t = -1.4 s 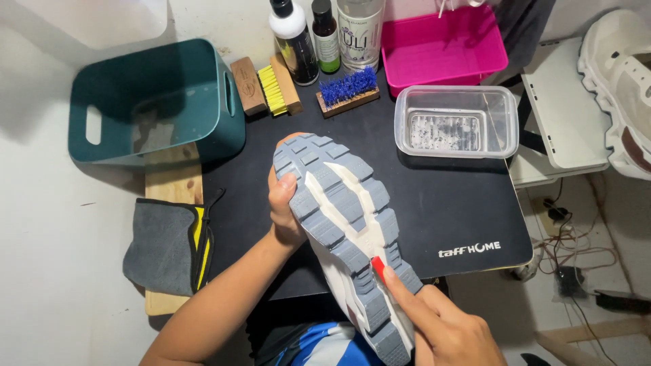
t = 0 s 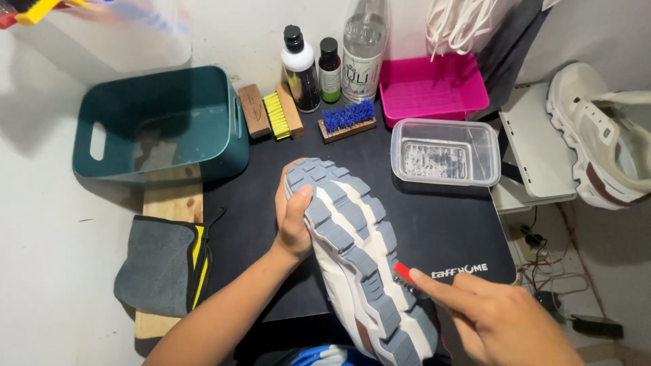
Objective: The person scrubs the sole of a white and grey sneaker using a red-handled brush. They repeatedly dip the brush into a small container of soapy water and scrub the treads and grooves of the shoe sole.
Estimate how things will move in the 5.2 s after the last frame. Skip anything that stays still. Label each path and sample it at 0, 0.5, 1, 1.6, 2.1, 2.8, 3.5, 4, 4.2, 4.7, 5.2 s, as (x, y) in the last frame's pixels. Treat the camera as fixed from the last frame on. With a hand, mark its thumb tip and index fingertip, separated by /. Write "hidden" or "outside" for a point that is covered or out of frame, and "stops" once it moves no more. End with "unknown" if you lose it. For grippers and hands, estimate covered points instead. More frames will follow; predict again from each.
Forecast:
white sneaker with grey sole: (361, 259) (347, 239) (333, 233) (333, 231) (323, 230) (332, 232) stops
red-handled brush: (415, 281) (424, 145) (450, 138) (473, 139) (419, 267) (411, 291) (408, 297) (405, 277) (404, 269) (408, 283) (418, 289)
left hand: (307, 189)/(312, 167) (296, 181)/(314, 155) (267, 174)/(288, 150) (268, 166)/(283, 146) (247, 175)/(263, 144) (264, 181)/(272, 154) (266, 188)/(271, 151) (266, 190)/(267, 154) (269, 190)/(267, 154) (269, 193)/(265, 155) (270, 188)/(268, 151)
right hand: (461, 309)/(411, 272) (461, 158)/(427, 146) (479, 151)/(455, 134) (504, 164)/(481, 139) (473, 325)/(420, 263) (458, 333)/(410, 282) (442, 327)/(401, 281) unknown

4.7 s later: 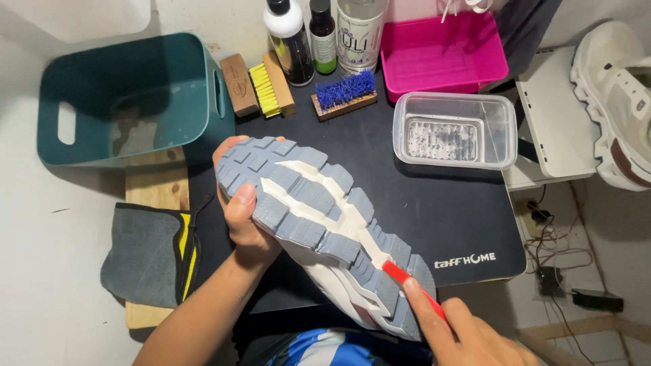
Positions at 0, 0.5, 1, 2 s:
red-handled brush: (412, 286) (422, 291) (458, 209) hidden
left hand: (251, 189)/(246, 142) (252, 182)/(250, 137) (242, 171)/(259, 128) (246, 163)/(263, 118)
right hand: (467, 327)/(413, 272) (481, 329)/(420, 276) (467, 219)/(464, 209) (410, 200)/(412, 200)

